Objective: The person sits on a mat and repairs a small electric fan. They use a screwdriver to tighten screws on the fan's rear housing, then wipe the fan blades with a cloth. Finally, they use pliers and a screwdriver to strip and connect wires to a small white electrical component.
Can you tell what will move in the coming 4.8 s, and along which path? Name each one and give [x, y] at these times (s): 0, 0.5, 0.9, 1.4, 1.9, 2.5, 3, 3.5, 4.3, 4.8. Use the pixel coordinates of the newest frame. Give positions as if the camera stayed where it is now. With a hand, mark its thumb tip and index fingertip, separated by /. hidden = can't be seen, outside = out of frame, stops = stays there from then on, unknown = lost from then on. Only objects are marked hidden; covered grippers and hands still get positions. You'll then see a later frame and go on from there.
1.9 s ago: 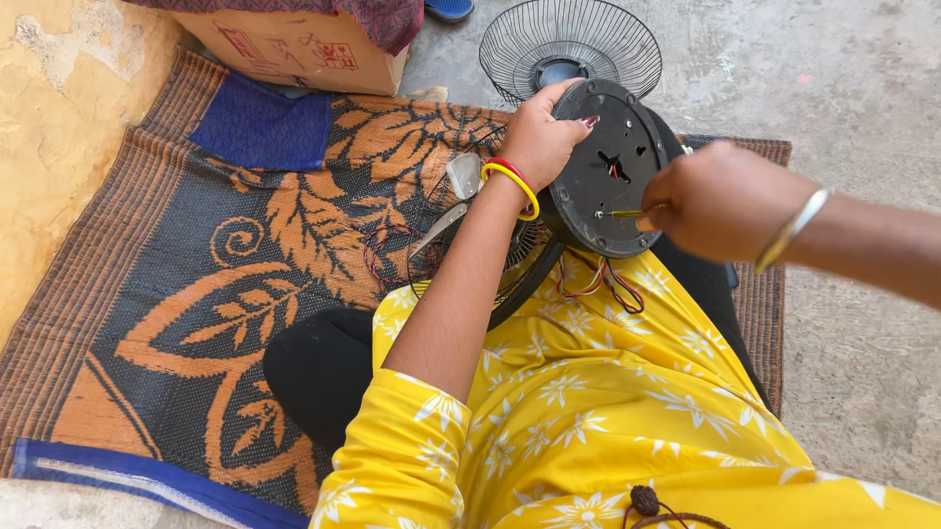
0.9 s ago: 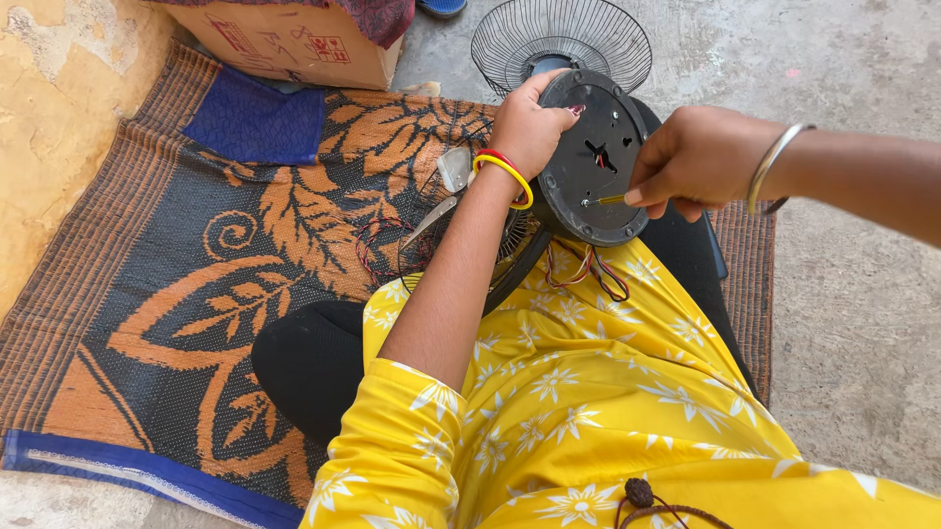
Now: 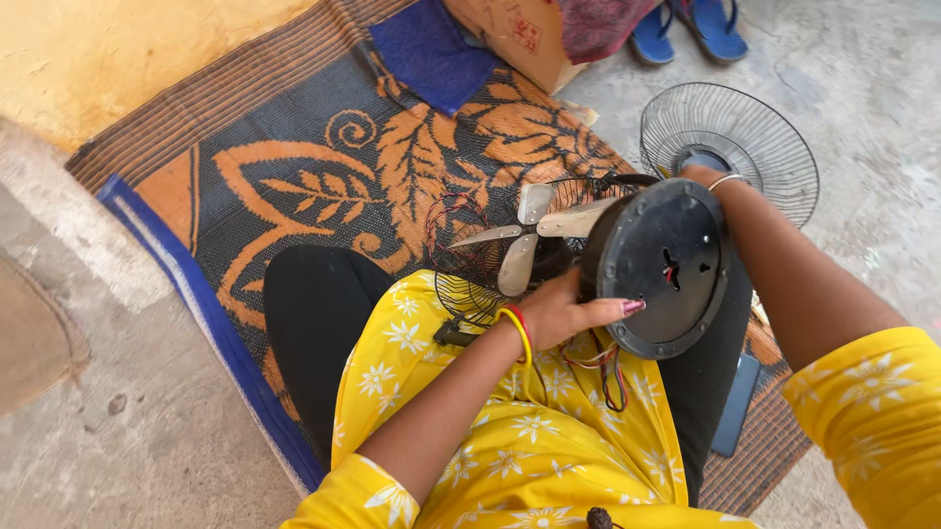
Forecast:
small black table fan: [595, 257] [581, 233] [515, 193] [474, 169] [484, 160] [480, 163] [475, 156] [473, 151] [483, 161] [483, 179]
yellow screwdriver: [716, 146] [667, 121] [602, 121] [580, 142] [498, 198] [483, 194] [453, 176] [451, 172] [484, 182] [564, 128]
left hand: [621, 313]/[622, 275] [596, 328]/[605, 294] [465, 219]/[491, 207] [441, 150]/[458, 153] [454, 142]/[465, 151] [451, 142]/[463, 153] [452, 144]/[460, 152] [457, 142]/[459, 157] [460, 142]/[462, 158] [453, 158]/[463, 163]
right hand: [662, 188]/[666, 189] [640, 162]/[649, 159] [578, 137]/[591, 155] [574, 168]/[582, 162] [492, 207]/[492, 184] [481, 205]/[477, 188] [471, 190]/[471, 189] [473, 189]/[477, 185] [494, 190]/[508, 182] [569, 145]/[571, 148]

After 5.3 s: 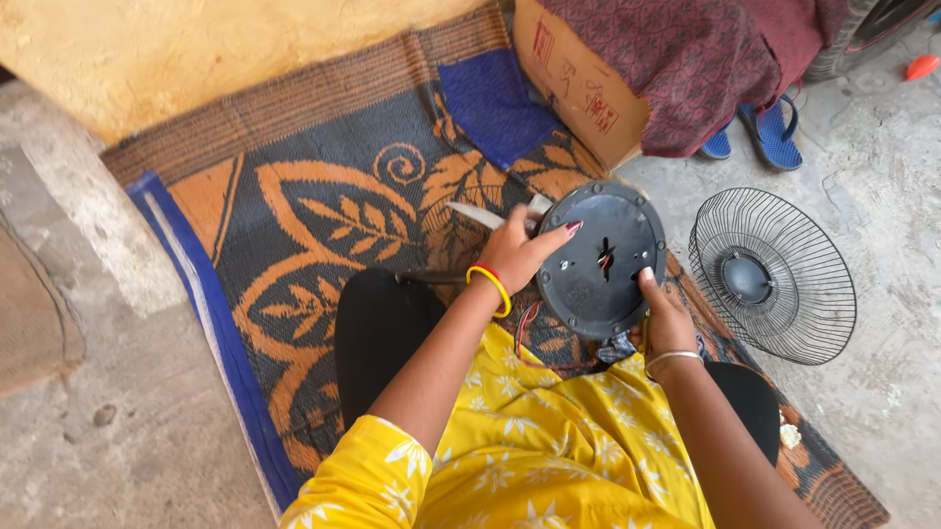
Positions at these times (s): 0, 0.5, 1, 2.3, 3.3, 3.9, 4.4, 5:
small black table fan: [585, 256] [566, 251] [564, 244] [560, 267] [554, 277] [541, 276] [537, 275] [538, 286]
yellow screwdriver: [657, 284] [641, 328] [645, 303] [646, 297] hidden [636, 323] [654, 321] [647, 319]
left hand: [570, 229]/[545, 222] [557, 286]/[529, 290] [539, 282]/[525, 286] [509, 243]/[516, 232] [576, 299]/[555, 289] [585, 331]/[551, 311] [583, 331]/[547, 314] [492, 316]/[476, 309]
right hand: [647, 274]/[636, 295] [642, 274]/[633, 287] [627, 298]/[633, 297] [651, 277]/[631, 280] [660, 322]/[627, 333] [634, 330]/[625, 339] [644, 328]/[635, 336] [635, 324]/[630, 334]

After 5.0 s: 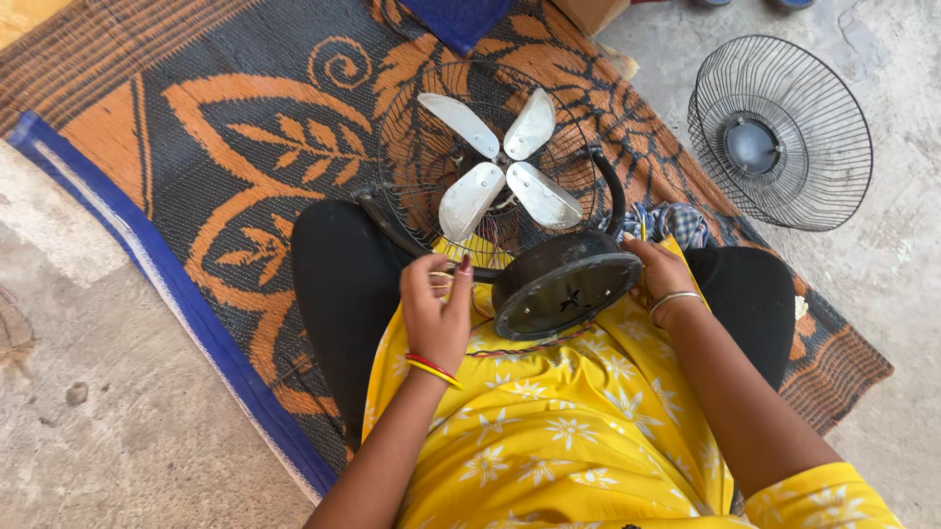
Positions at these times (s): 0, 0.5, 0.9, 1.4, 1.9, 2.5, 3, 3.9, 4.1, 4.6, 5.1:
small black table fan: [518, 209] [513, 216] [515, 218] [512, 223] [520, 217] [586, 137] [587, 102] [577, 56] [581, 51] [600, 71] [592, 101]
yellow screwdriver: [643, 232] [627, 217] hidden hidden hidden [738, 172] [721, 126] [696, 107] [613, 178] [523, 245] [566, 250]
left hand: [467, 267]/[448, 258] [413, 239]/[409, 242] [427, 241]/[413, 240] [418, 253]/[407, 243] [419, 258]/[410, 245] [441, 187]/[442, 146] [454, 133]/[453, 102] [437, 78]/[440, 62] [434, 70]/[440, 53] [452, 91]/[453, 77] [468, 129]/[459, 117]
right hand: [629, 240]/[624, 250] [604, 216]/[602, 228] [603, 206]/[602, 215] [599, 222]/[597, 213] [625, 218]/[623, 208] [720, 179]/[720, 151] [686, 166]/[706, 146] [655, 110]/[701, 108] [606, 191]/[609, 191] [511, 270]/[505, 265] [547, 272]/[545, 260]

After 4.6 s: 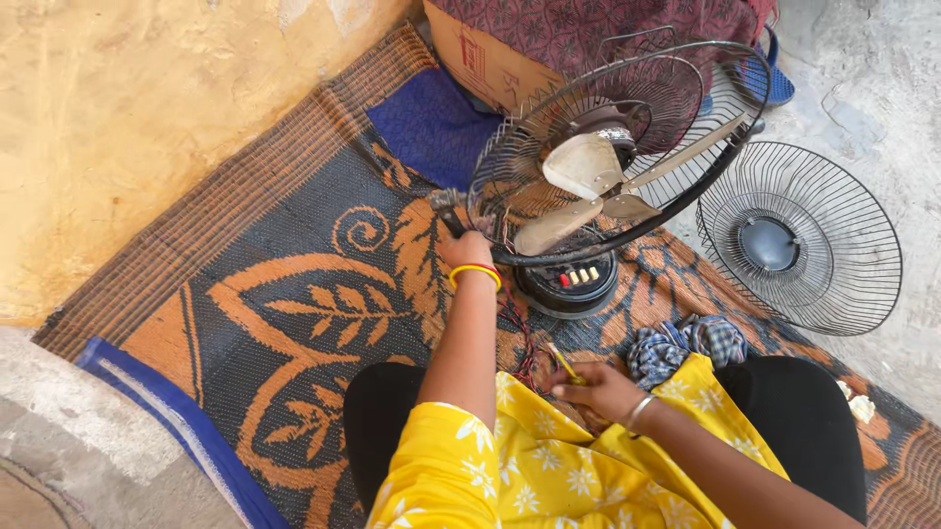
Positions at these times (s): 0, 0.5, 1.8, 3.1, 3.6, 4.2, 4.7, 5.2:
small black table fan: [600, 191] [595, 212] [616, 227] [547, 234] [525, 221] stops
yellow screwdriver: [565, 366] [613, 368] [804, 178] [742, 156] [662, 314] [666, 343] [673, 318] [680, 293]
blue checked cloth: [684, 347] [684, 347] [684, 347] [684, 347] [684, 347] [684, 347] [676, 347] [653, 289]
left hand: [471, 232]/[470, 220] [490, 260]/[480, 251] [630, 234]/[627, 180] [512, 184]/[501, 157] [598, 380]/[602, 351] [558, 426]/[557, 390] [568, 464]/[560, 451] [561, 453]/[547, 452]
right hand: [558, 394]/[551, 389] [594, 390]/[589, 377] [754, 195]/[766, 171] [707, 177]/[716, 163] [640, 328]/[641, 314] [644, 358]/[646, 351] [662, 370]/[660, 336] [665, 315]/[680, 288]

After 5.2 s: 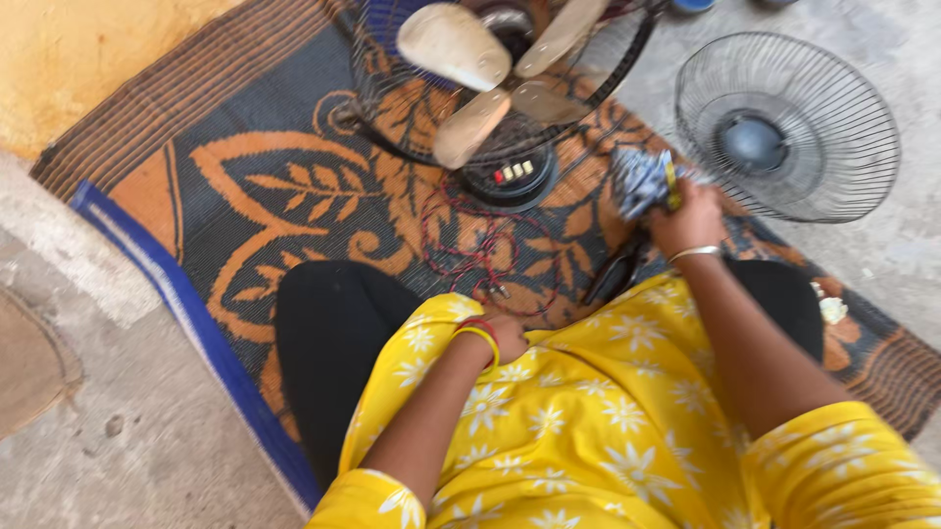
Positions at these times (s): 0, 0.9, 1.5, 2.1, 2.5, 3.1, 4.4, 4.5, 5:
yellow screwdriver: [672, 185] [575, 234] [588, 252] stops
blue checked cloth: [643, 179] [635, 170] [635, 170] [634, 160] [628, 178] [571, 232] [768, 318] [792, 333] [870, 335]
red and black twisted wire: [478, 253] [491, 246] [489, 239] [493, 236] [491, 235] [485, 228] [488, 247] stops
left hand: [525, 342]/[514, 341] [471, 270]/[479, 265] [497, 261]/[501, 258] [487, 241]/[491, 238] [496, 235]/[491, 232] [495, 231]/[489, 229] [612, 241]/[591, 218] [688, 246]/[675, 215] [827, 310]/[835, 290]
right hand: [655, 211]/[676, 183] [542, 267]/[544, 260] [501, 270]/[512, 268] [582, 205]/[597, 175] [640, 204]/[650, 197] [608, 237]/[609, 227] [820, 289]/[835, 295] [847, 313]/[852, 311] [794, 301]/[823, 290]

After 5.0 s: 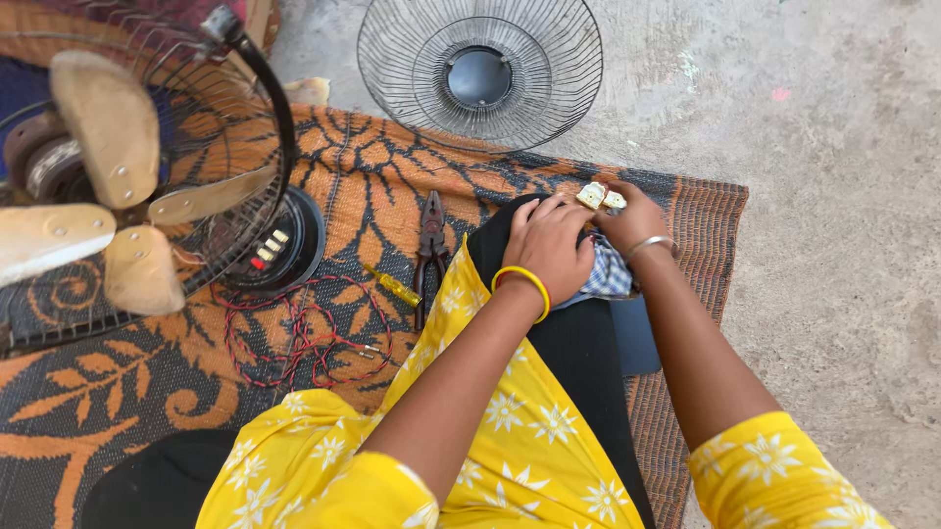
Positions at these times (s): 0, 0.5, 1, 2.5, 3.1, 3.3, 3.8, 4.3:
blue checked cloth: [606, 272] [606, 272] [606, 272] [468, 316] [419, 316] [422, 320] [448, 322] [406, 338]
small white electrical plug: [591, 194] [579, 194] [478, 272] [375, 339] [371, 324] [369, 316] [378, 335] [362, 355]
left hand: [588, 240]/[589, 214] [581, 237]/[579, 217] [467, 220]/[512, 228] [332, 306]/[390, 315] [354, 307]/[391, 289] [336, 301]/[393, 282] [373, 306]/[391, 293] [337, 326]/[389, 314]
right hand: [591, 214]/[612, 186] [582, 201]/[591, 194] [495, 306]/[492, 276] [445, 308]/[447, 294] [393, 342]/[382, 335] [379, 346]/[382, 334] [406, 337]/[412, 323] [370, 379]/[358, 366]

